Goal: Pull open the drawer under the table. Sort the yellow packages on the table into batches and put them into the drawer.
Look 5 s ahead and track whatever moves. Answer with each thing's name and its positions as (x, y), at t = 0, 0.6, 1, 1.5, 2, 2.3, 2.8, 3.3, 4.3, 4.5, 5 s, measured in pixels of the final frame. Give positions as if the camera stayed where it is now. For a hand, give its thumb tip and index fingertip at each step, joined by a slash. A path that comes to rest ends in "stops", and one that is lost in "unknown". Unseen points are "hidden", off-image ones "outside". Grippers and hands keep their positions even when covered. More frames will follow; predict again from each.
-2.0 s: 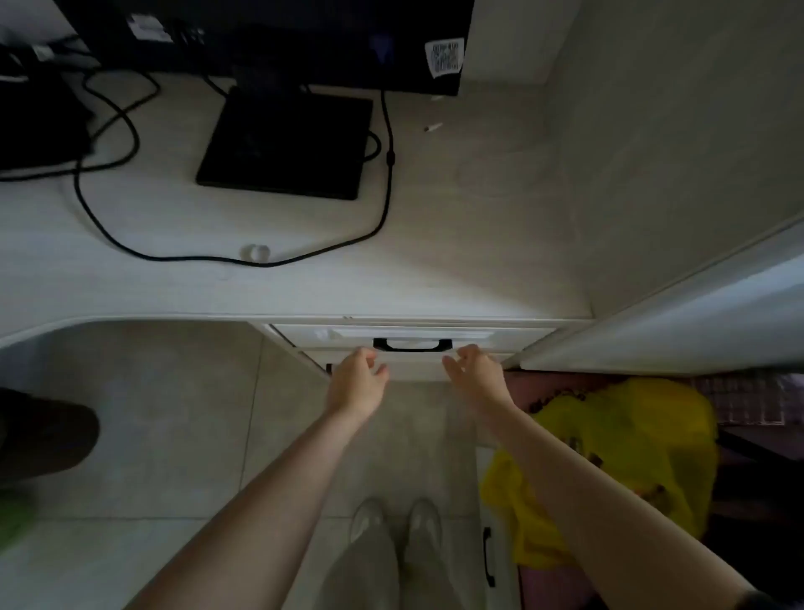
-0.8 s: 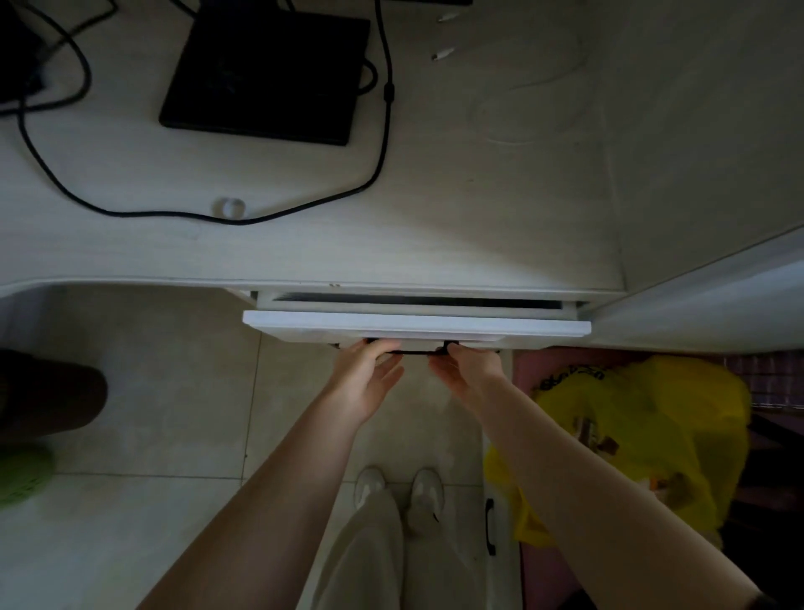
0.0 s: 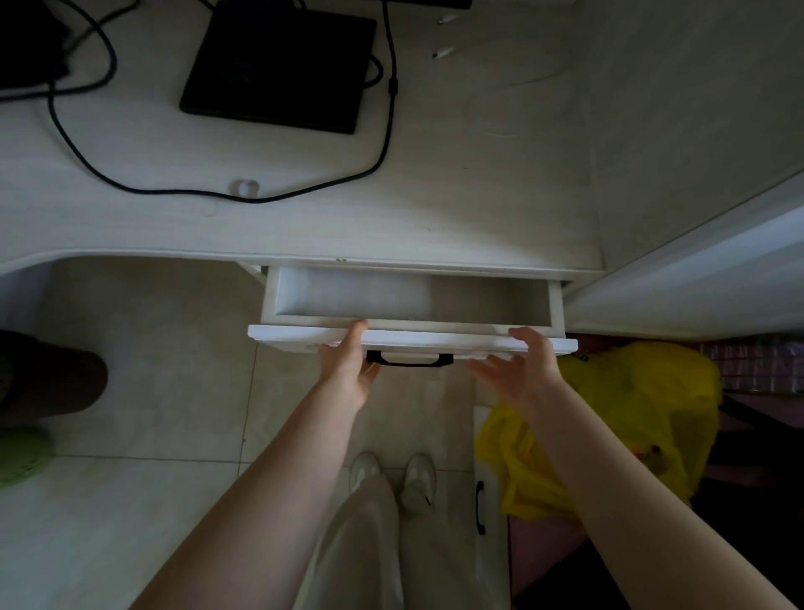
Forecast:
white drawer with black handle: (412, 311) (409, 344) (409, 364) (408, 370) (410, 368) (416, 354) (416, 354) (416, 354) hidden hidden hidden
left hand: (370, 320)/(357, 331) (368, 395)/(354, 399) (365, 446)/(350, 447) (360, 469)/(354, 471) (305, 498)/(310, 493) (179, 521)/(188, 495) outside outside outside outside outside
right hand: (499, 330)/(495, 338) (499, 412)/(508, 409) (499, 459)/(506, 457) (498, 476)/(500, 474) (437, 474)/(433, 465) (305, 463)/(315, 430) outside outside outside outside outside

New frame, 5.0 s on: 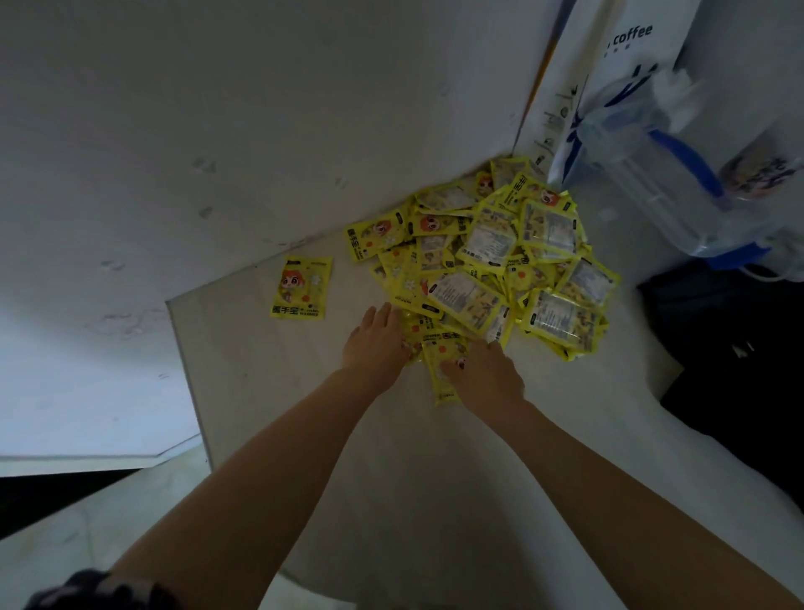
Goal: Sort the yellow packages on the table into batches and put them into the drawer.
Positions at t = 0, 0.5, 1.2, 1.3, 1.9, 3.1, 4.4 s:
bunch of yellow packets, cartoon side up: (404, 335) (404, 352) (399, 380) (399, 381) (323, 321) (308, 296) (421, 285)
bunch of yellow packets, cartoon side up: (446, 367) (451, 376) (460, 406) (460, 404) (464, 321) (462, 303) (553, 323)
left hand: (406, 338)/(395, 302) (409, 365)/(390, 347) (395, 387)/(380, 350) (395, 389)/(379, 361) (344, 327)/(313, 311) (323, 294)/(291, 279) (441, 282)/(412, 271)
right hand: (442, 357)/(475, 350) (448, 379)/(472, 358) (459, 415)/(475, 381) (458, 413)/(471, 383) (457, 328)/(466, 297) (456, 308)/(476, 283) (560, 330)/(567, 311)

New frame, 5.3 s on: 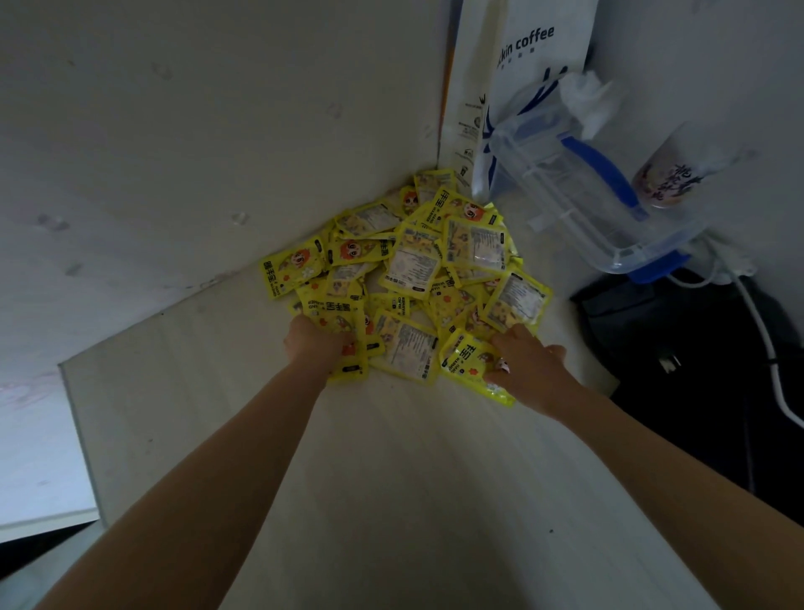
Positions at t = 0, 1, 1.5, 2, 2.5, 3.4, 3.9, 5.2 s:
bunch of yellow packets, cartoon side up: (337, 337) (369, 479) outside outside outside outside outside outside
bunch of yellow packets, cartoon side up: (476, 366) (503, 453) outside outside outside outside outside outside
left hand: (353, 330)/(325, 329) (391, 479)/(376, 459) outside/(394, 588) outside outside outside outside outside
right hand: (483, 371)/(490, 353) (503, 466)/(522, 449) outside outside outside outside outside outside

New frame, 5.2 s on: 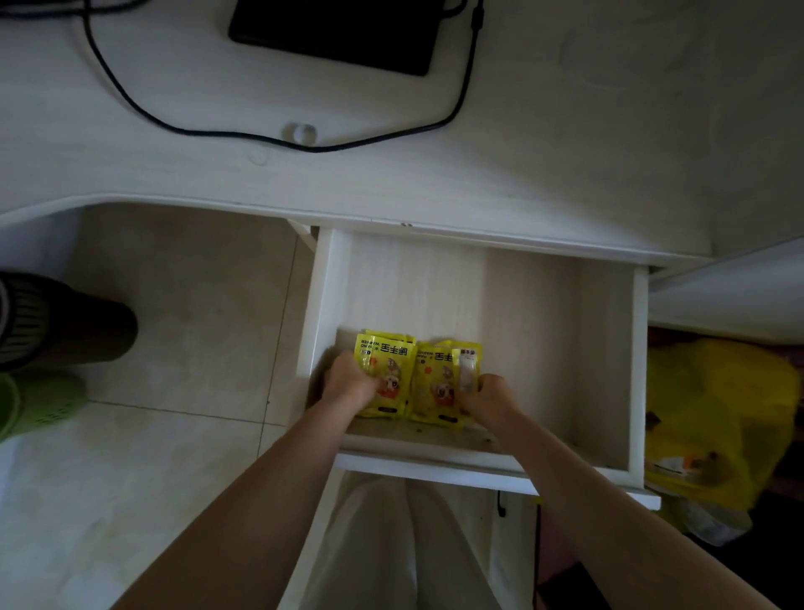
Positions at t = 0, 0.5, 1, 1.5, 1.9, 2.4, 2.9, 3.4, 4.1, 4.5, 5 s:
bunch of yellow packets, cartoon side up: (443, 382) (427, 356) (427, 356) (427, 356) hidden hidden hidden hidden hidden hidden hidden
left hand: (390, 381)/(380, 373) (359, 381)/(351, 355) (132, 442)/(142, 415) outside outside outside outside outside outside outside outside
right hand: (457, 385)/(465, 396) (464, 376)/(464, 356) (212, 433)/(215, 394) outside outside outside outside outside outside outside outside

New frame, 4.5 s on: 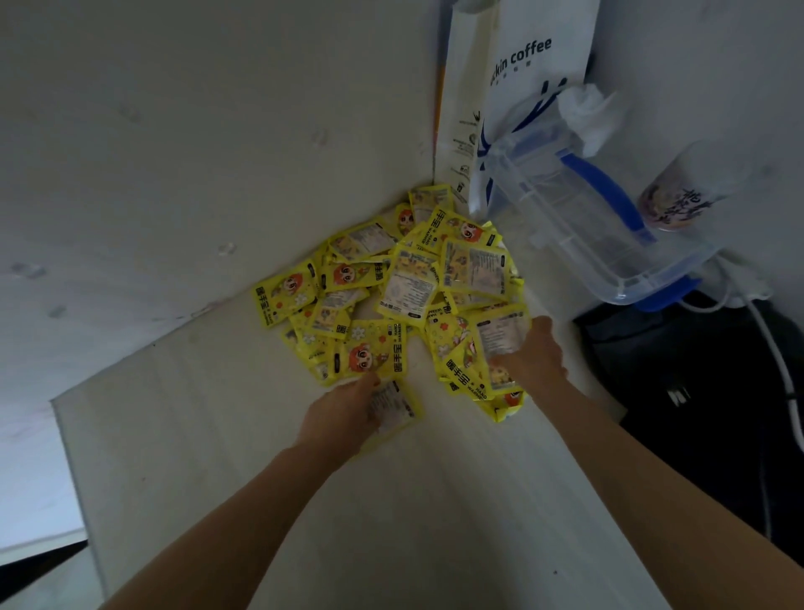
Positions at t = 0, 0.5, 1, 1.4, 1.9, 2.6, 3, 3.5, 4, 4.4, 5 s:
bunch of yellow packets, label side up: (387, 410) (362, 246) (377, 245) (371, 262) (368, 256) (323, 342) (322, 354) (377, 361) (378, 379) (370, 397) (378, 438)
bunch of yellow packets, label side up: (502, 345) (473, 284) (464, 280) (466, 287) (471, 288) (500, 366) (488, 378) (487, 385) (492, 397) (500, 405) (525, 446)
left hand: (378, 409)/(377, 375) (356, 259)/(339, 242) (374, 242)/(365, 214) (368, 263)/(360, 248) (360, 259)/(354, 240) (332, 343)/(319, 325) (325, 353)/(314, 338) (374, 363)/(375, 319) (367, 387)/(362, 362) (360, 406)/(346, 391) (391, 452)/(376, 438)
right hand: (486, 358)/(526, 334) (484, 282)/(480, 264) (468, 258)/(470, 256) (472, 281)/(475, 259) (480, 281)/(483, 268) (494, 374)/(516, 349) (494, 383)/(509, 374) (487, 381)/(510, 366) (488, 401)/(510, 380) (495, 413)/(517, 393) (525, 468)/(530, 437)

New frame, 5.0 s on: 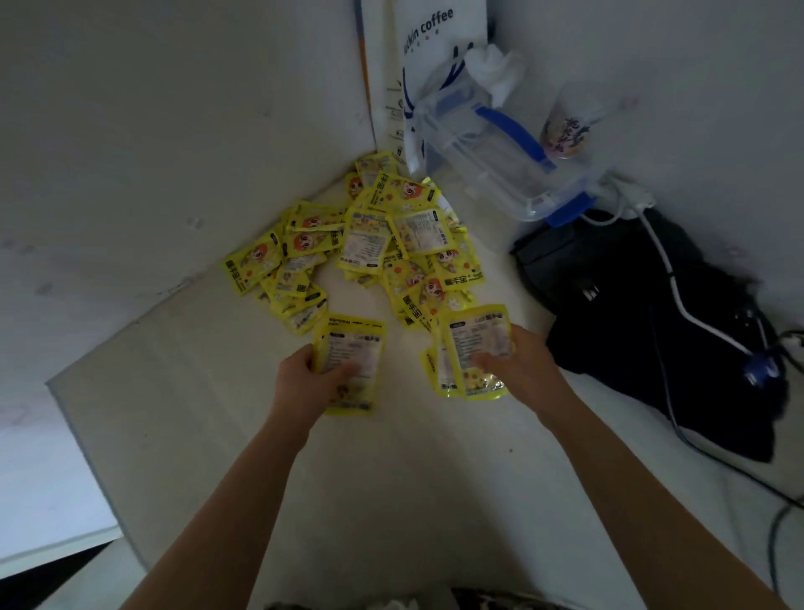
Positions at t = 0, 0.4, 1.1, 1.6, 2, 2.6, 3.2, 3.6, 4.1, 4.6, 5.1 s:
bunch of yellow packets, label side up: (349, 362) (364, 441) outside outside outside outside outside outside outside outside outside
bunch of yellow packets, label side up: (474, 352) (495, 453) outside outside outside outside outside outside outside outside outside
left hand: (359, 364)/(346, 358) (373, 424)/(368, 408) outside outside outside outside outside outside outside outside outside
right hand: (470, 361)/(473, 339) (490, 455)/(513, 434) outside outside outside outside outside outside outside outside outside

